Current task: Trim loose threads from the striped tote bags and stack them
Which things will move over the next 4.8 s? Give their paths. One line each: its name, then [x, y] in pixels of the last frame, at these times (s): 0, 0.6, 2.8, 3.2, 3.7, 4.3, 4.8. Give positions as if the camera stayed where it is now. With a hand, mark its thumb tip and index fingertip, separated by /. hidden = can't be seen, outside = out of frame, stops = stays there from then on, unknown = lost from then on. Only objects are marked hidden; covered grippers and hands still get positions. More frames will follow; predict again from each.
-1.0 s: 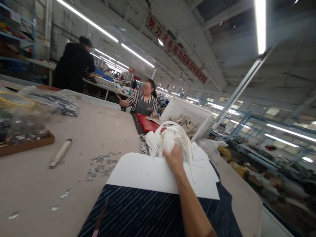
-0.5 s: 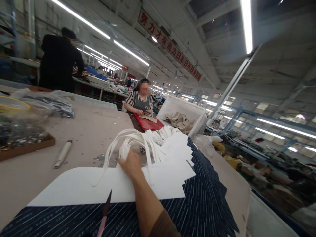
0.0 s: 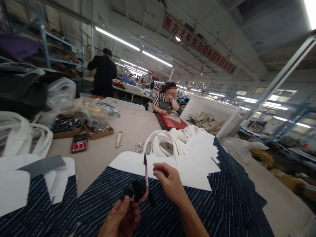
pink thread snips with black cloth wrap: [143, 188] [165, 235] outside outside outside outside outside
navy striped tote bag with white top: hidden [149, 220] outside outside outside outside outside
left hand: [132, 198]/[130, 198] outside/[145, 236] outside outside unknown
right hand: [156, 170]/[152, 166] outside/[148, 226] outside outside outside outside outside

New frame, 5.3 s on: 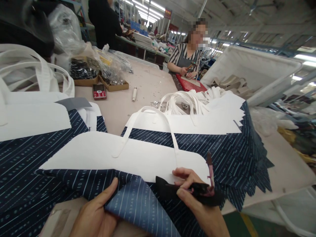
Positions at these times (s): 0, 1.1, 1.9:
pink thread snips with black cloth wrap: [206, 188] [183, 201] [183, 200]
navy striped tote bag with white top: [128, 184] [120, 192] [118, 193]
left hand: [121, 178]/[121, 171] [115, 181]/[126, 176] [119, 186]/[123, 177]
right hand: [179, 188]/[182, 194] [157, 192]/[157, 202] [158, 190]/[158, 203]

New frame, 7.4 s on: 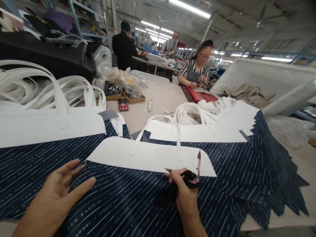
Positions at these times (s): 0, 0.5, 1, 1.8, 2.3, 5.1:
pink thread snips with black cloth wrap: [193, 178] [192, 179] [192, 179] [188, 180] [186, 183] hidden
navy striped tote bag with white top: [146, 183] [146, 182] [143, 178] [140, 186] [138, 187] [44, 144]
navy striped tote bag with white top: [205, 148] [205, 148] [205, 148] [205, 148] [205, 148] [193, 152]
right hand: [173, 169]/[173, 179] [173, 173]/[172, 181] [173, 172]/[171, 180] [168, 173]/[167, 180] [166, 174]/[164, 182] unknown

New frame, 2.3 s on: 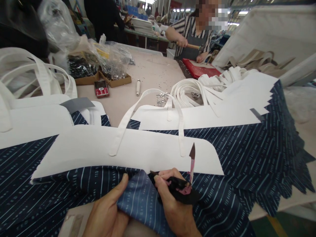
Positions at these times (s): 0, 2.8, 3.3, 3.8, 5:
pink thread snips with black cloth wrap: [184, 186] hidden [187, 191] [181, 195] [181, 202]
navy striped tote bag with white top: [133, 181] outside stops
navy striped tote bag with white top: [205, 134] [195, 144] [122, 198] [129, 192] [119, 200]
left hand: [135, 173]/[138, 169] [143, 128]/[143, 126] [50, 203]/[43, 189] [110, 180]/[111, 168] [110, 194]/[111, 176]

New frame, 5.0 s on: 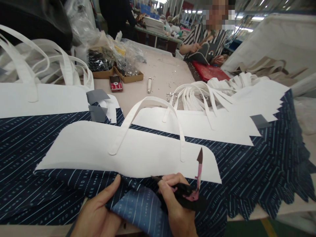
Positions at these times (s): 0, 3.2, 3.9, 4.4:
pink thread snips with black cloth wrap: [192, 191] [189, 175] [189, 168] [182, 173]
navy striped tote bag with white top: [131, 186] [23, 127] stops
navy striped tote bag with white top: [197, 143] [133, 175] [138, 169] [130, 176]
left hand: [125, 178]/[124, 164] [92, 167]/[87, 155] [131, 160]/[130, 153] [123, 169]/[124, 159]
right hand: [163, 180]/[164, 191] [165, 166]/[163, 175] [165, 162]/[163, 170] [158, 166]/[156, 173]

